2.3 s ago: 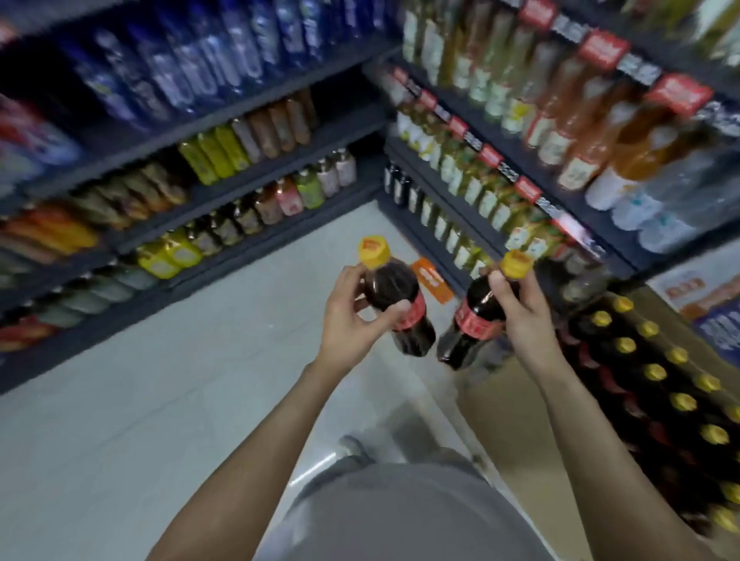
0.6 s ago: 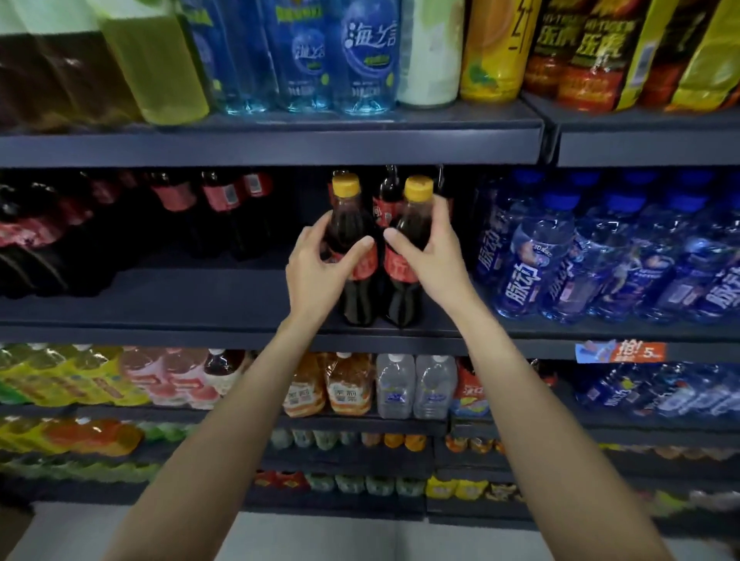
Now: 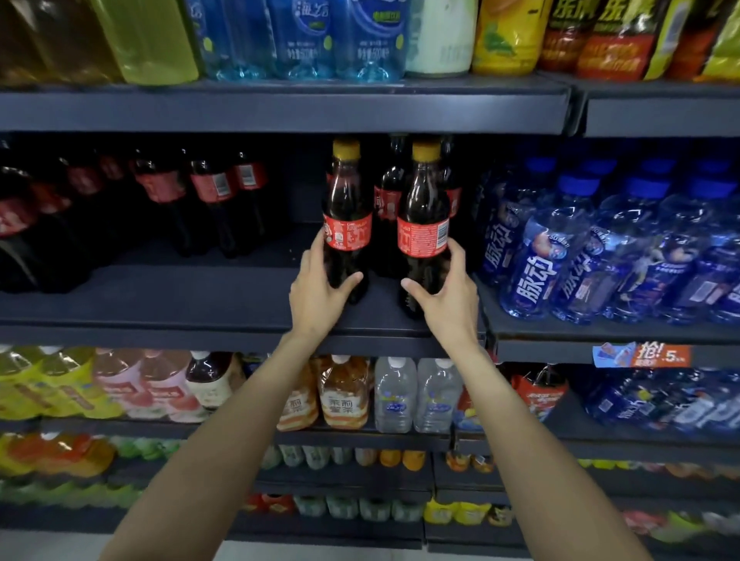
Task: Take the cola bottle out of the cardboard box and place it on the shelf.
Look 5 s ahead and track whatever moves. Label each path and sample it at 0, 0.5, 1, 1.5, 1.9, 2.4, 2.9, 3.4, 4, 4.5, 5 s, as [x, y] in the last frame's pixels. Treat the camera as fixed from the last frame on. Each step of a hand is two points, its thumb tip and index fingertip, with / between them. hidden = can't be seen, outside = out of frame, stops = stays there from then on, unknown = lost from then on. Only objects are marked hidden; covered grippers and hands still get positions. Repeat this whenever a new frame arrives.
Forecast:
cola bottle with yellow cap: [347, 226] [350, 199] [353, 192] [351, 199] stops
cola bottle with yellow cap: [423, 231] [427, 212] [425, 198] [422, 205] stops
left hand: [362, 271]/[322, 226] [399, 253]/[324, 197] [386, 241]/[325, 194] [453, 281]/[443, 256] outside unknown
right hand: [403, 278]/[446, 236] [403, 259]/[445, 222] [401, 246]/[445, 208] [468, 330]/[482, 287] outside unknown

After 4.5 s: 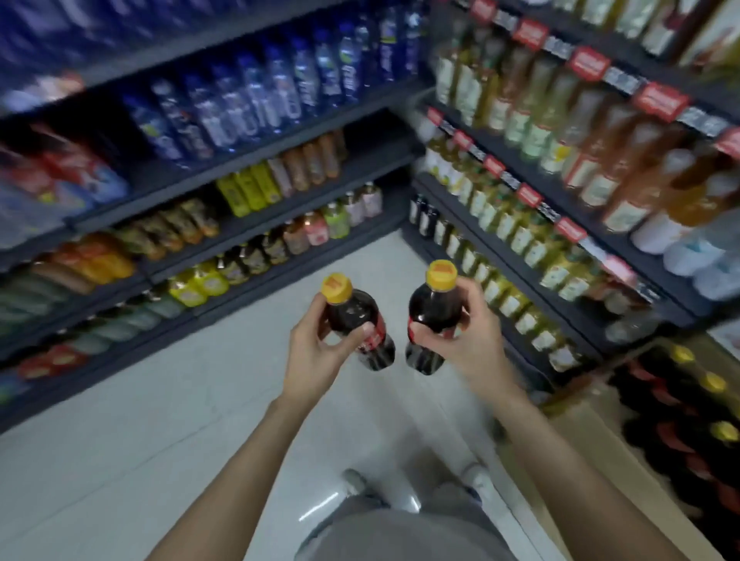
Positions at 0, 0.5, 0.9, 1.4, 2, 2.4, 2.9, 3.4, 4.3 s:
cola bottle with yellow cap: [358, 322] outside outside outside outside outside outside outside hidden
cola bottle with yellow cap: [431, 318] [31, 232] outside outside outside outside outside stops
left hand: [376, 326]/[355, 292] outside outside outside outside outside outside outside [189, 312]/[208, 307]
right hand: [415, 331]/[438, 288] [11, 253]/[18, 199] outside outside outside outside outside outside [216, 350]/[235, 345]

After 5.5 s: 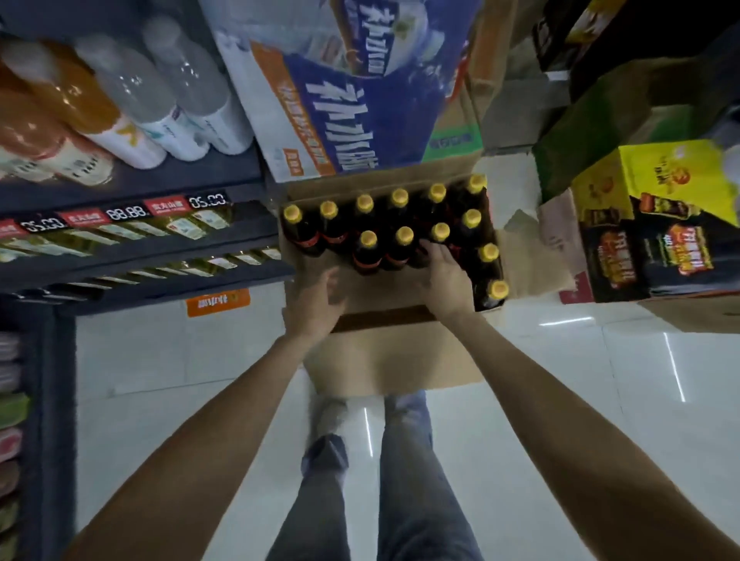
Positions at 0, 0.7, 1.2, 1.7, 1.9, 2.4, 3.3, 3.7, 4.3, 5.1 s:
cola bottle with yellow cap: [368, 252] [359, 262] [115, 483] hidden hidden hidden hidden hidden hidden hidden
cola bottle with yellow cap: [400, 246] [394, 256] [211, 347] outside hidden hidden hidden hidden hidden hidden
left hand: [346, 298]/[339, 268] [375, 273]/[347, 248] [169, 450]/[131, 434] outside unknown
right hand: [417, 279]/[423, 243] [387, 274]/[395, 239] [228, 375]/[212, 314] outside outside unknown

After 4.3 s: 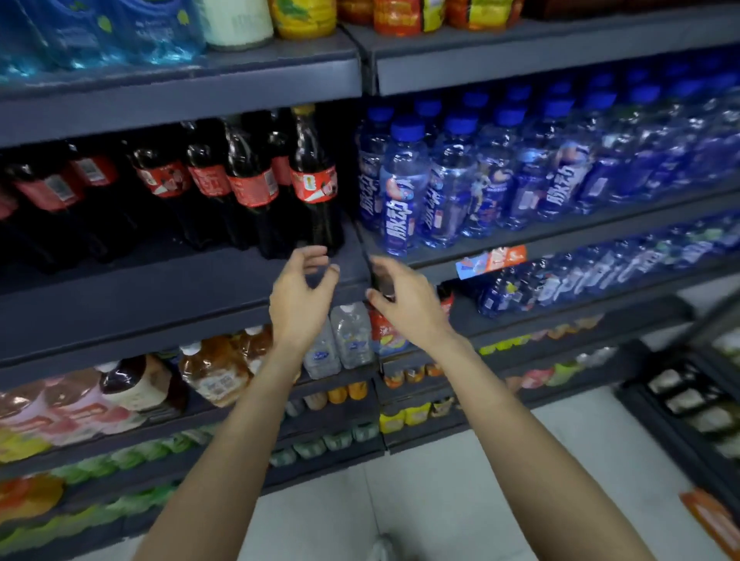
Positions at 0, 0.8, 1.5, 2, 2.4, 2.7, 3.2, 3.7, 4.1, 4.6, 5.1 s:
left hand: [333, 264]/[324, 248] outside outside outside outside unknown
right hand: [369, 289]/[372, 257] outside unknown

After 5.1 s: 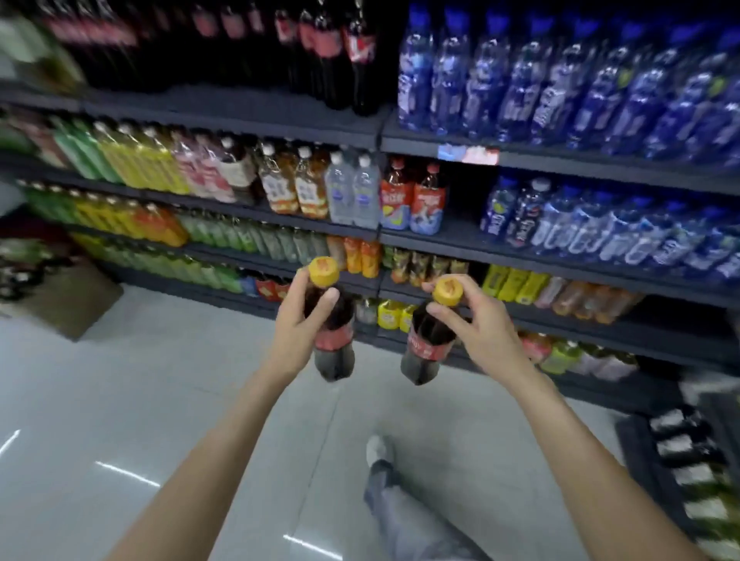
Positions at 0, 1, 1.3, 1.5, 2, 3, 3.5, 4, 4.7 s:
cola bottle with yellow cap: [331, 320] [260, 44] [275, 51] [272, 49] [282, 50] hidden hidden hidden hidden
cola bottle with yellow cap: [432, 331] [273, 31] [281, 42] [293, 49] [296, 54] hidden hidden hidden hidden
left hand: [339, 288]/[339, 275] [256, 10]/[261, 12] [287, 71]/[262, 29] [285, 72]/[252, 27] [287, 75]/[271, 38] [484, 459]/[495, 466] outside outside unknown
right hand: [429, 302]/[429, 289] [277, 6]/[283, 1] [274, 32]/[297, 17] [286, 82]/[318, 53] [293, 83]/[319, 82] [475, 505]/[484, 503] outside outside unknown

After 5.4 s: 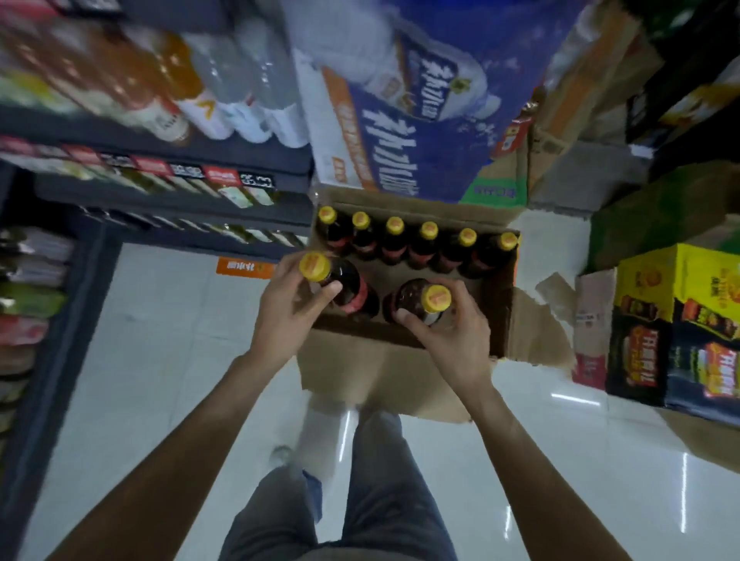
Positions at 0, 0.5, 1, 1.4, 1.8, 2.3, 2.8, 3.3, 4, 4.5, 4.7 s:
cola bottle with yellow cap: [341, 285] outside outside hidden hidden hidden hidden hidden hidden hidden hidden
cola bottle with yellow cap: [416, 303] outside outside hidden hidden hidden hidden hidden hidden hidden hidden
left hand: [338, 282]/[334, 263] outside outside unknown
right hand: [399, 312]/[426, 285] outside outside unknown

